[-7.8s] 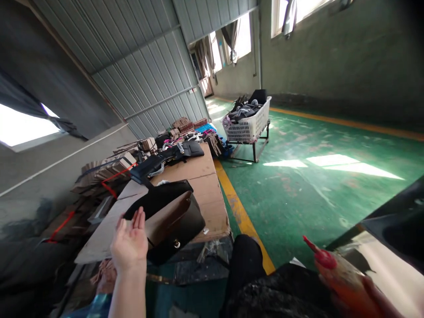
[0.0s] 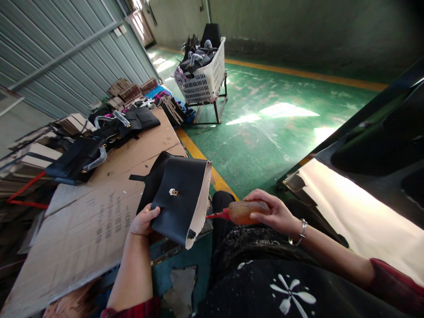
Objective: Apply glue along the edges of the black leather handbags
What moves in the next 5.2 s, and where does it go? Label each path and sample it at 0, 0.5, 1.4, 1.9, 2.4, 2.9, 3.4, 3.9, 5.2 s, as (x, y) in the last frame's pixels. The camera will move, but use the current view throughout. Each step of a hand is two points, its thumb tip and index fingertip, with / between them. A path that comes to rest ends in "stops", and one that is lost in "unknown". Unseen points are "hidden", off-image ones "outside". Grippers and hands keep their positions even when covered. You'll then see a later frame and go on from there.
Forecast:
black leather handbag with gold clasp: (179, 198) (179, 198) (181, 199) (180, 200) (181, 199) (181, 199) (160, 184) (167, 197) (175, 190)
glue squeeze bottle with red nozzle: (246, 212) (243, 212) (242, 225) (244, 222) (246, 222) (245, 227) (259, 212) (263, 204) (251, 194)
left hand: (161, 210)/(167, 208) (163, 212)/(166, 209) (165, 215)/(169, 210) (166, 216)/(170, 211) (166, 217)/(170, 209) (163, 211)/(171, 201) (141, 180)/(132, 171) (166, 217)/(161, 208) (176, 216)/(175, 202)
right hand: (251, 215)/(247, 203) (247, 214)/(244, 202) (246, 225)/(242, 214) (250, 230)/(246, 214) (251, 227)/(248, 213) (251, 229)/(246, 215) (269, 208)/(262, 199) (271, 202)/(266, 192) (256, 193)/(250, 185)

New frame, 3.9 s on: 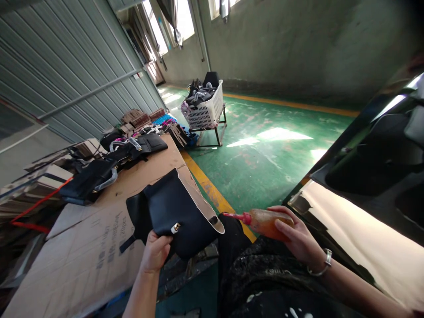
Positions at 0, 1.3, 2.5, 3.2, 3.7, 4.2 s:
black leather handbag with gold clasp: (176, 215) (183, 208) stops
glue squeeze bottle with red nozzle: (267, 223) (255, 213) (261, 224) (259, 222) (262, 224) (261, 228)
left hand: (174, 235)/(170, 226) (183, 234)/(183, 220) (184, 232)/(184, 220) stops
right hand: (274, 220)/(269, 211) (259, 212)/(254, 204) (267, 226)/(261, 216) (265, 224)/(259, 213) (268, 226)/(262, 215) (268, 230)/(260, 219)

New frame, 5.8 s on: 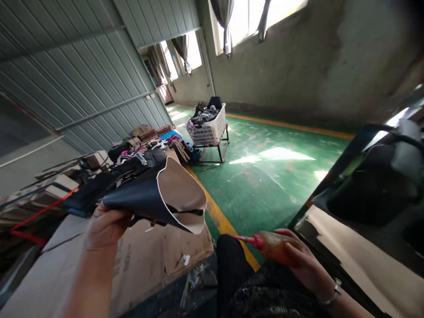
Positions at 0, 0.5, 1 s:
black leather handbag with gold clasp: (158, 198) (166, 222) (175, 246)
glue squeeze bottle with red nozzle: (276, 247) (269, 250) (250, 224)
right hand: (286, 244)/(276, 234) (273, 250)/(272, 237) (252, 229)/(252, 217)

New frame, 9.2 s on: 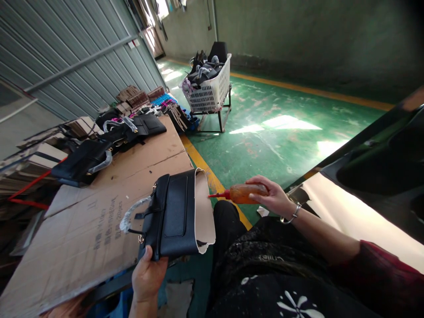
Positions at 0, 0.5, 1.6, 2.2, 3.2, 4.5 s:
glue squeeze bottle with red nozzle: (245, 193) (250, 203) (251, 203) (244, 186) (248, 200) (254, 215)
right hand: (248, 196)/(247, 186) (253, 205)/(250, 196) (254, 203)/(251, 194) (246, 186)/(246, 179) (252, 200)/(249, 191) (258, 218)/(254, 207)

